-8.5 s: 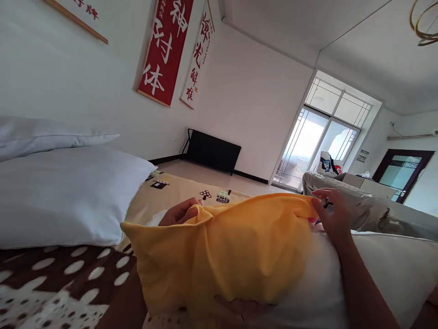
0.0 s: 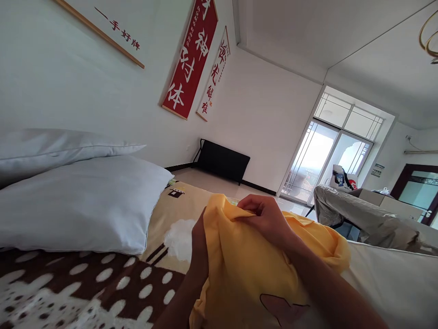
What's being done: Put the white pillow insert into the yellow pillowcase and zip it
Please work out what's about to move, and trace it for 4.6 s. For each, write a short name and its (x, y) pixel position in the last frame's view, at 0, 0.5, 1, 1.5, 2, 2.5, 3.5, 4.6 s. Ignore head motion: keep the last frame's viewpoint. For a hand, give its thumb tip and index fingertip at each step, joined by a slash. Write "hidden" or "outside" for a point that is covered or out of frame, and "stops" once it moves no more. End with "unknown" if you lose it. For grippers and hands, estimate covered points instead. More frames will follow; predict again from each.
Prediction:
yellow pillowcase: (253, 267) (250, 264) (256, 269) (255, 269) (254, 265) (254, 275) (254, 292) (281, 260)
white pillow insert: (387, 283) (389, 283) (386, 282) (387, 283) (388, 285) (394, 288) (416, 311) (430, 299)
right hand: (232, 221)/(235, 216) (238, 210)/(242, 209) (241, 206)/(243, 208) (248, 204)/(249, 207) (258, 202)/(256, 205) (245, 214)/(240, 218) (238, 233)/(242, 241) (292, 192)/(281, 188)

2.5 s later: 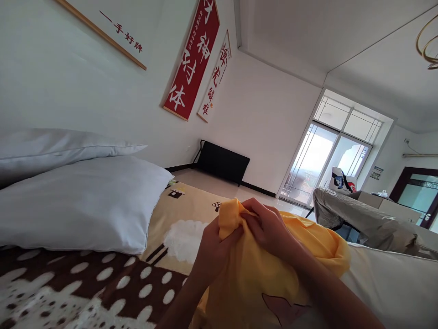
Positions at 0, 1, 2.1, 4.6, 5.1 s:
yellow pillowcase: (253, 274) (253, 289) (280, 259) (253, 247) (231, 220)
white pillow insert: (387, 285) (406, 306) (420, 296) (379, 297) (345, 294)
left hand: (242, 226)/(240, 226) (232, 226)/(227, 227) (251, 235)/(251, 242) unknown
right hand: (245, 214)/(240, 218) (238, 233)/(242, 241) (290, 193)/(280, 189) (332, 228)/(324, 216) (369, 222)/(365, 219)

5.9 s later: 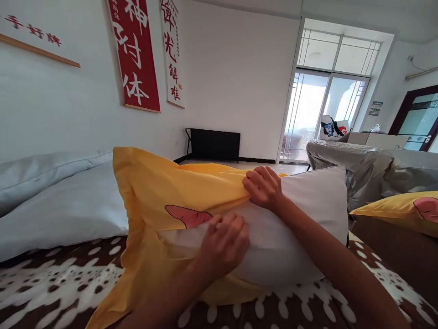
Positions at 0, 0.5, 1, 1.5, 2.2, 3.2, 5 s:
yellow pillowcase: (168, 206) (176, 219) (182, 213) (174, 210) (189, 211) (188, 215) (227, 206)
white pillow insert: (277, 233) (280, 234) (274, 236) (272, 232) (288, 232) (319, 227) (282, 263)
left hand: (247, 234)/(254, 225) (253, 200)/(250, 192) (232, 220)/(238, 211) (233, 229)/(230, 242) (240, 283)/(253, 273) (281, 263)/(272, 268) (246, 232)/(245, 228)
right hand: (250, 180)/(248, 188) (257, 191)/(257, 200) (251, 206)/(255, 211) (264, 178)/(267, 182) (285, 182)/(279, 177) (276, 175)/(271, 175) unknown

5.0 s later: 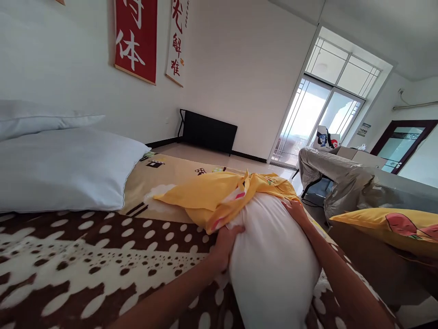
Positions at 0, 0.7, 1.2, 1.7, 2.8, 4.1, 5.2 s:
yellow pillowcase: (222, 195) (238, 179) (232, 180) (220, 196) stops
white pillow insert: (272, 256) (225, 233) (231, 216) (227, 219) stops
left hand: (240, 223)/(238, 219) (216, 178)/(216, 172) (210, 176)/(207, 186) (172, 203)/(165, 207) (205, 183)/(205, 187) (202, 186)/(202, 191) (208, 196)/(207, 204)

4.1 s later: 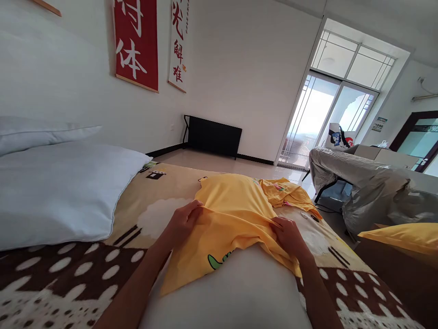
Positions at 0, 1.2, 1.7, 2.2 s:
yellow pillowcase: (229, 219) (228, 219) (232, 212) (237, 207)
left hand: (202, 208)/(204, 212) (211, 221)/(210, 230) (214, 274)/(220, 259) (187, 221)/(190, 226)
right hand: (271, 223)/(267, 226) (266, 219)/(268, 228) (266, 255)/(265, 245) (289, 241)/(277, 237)

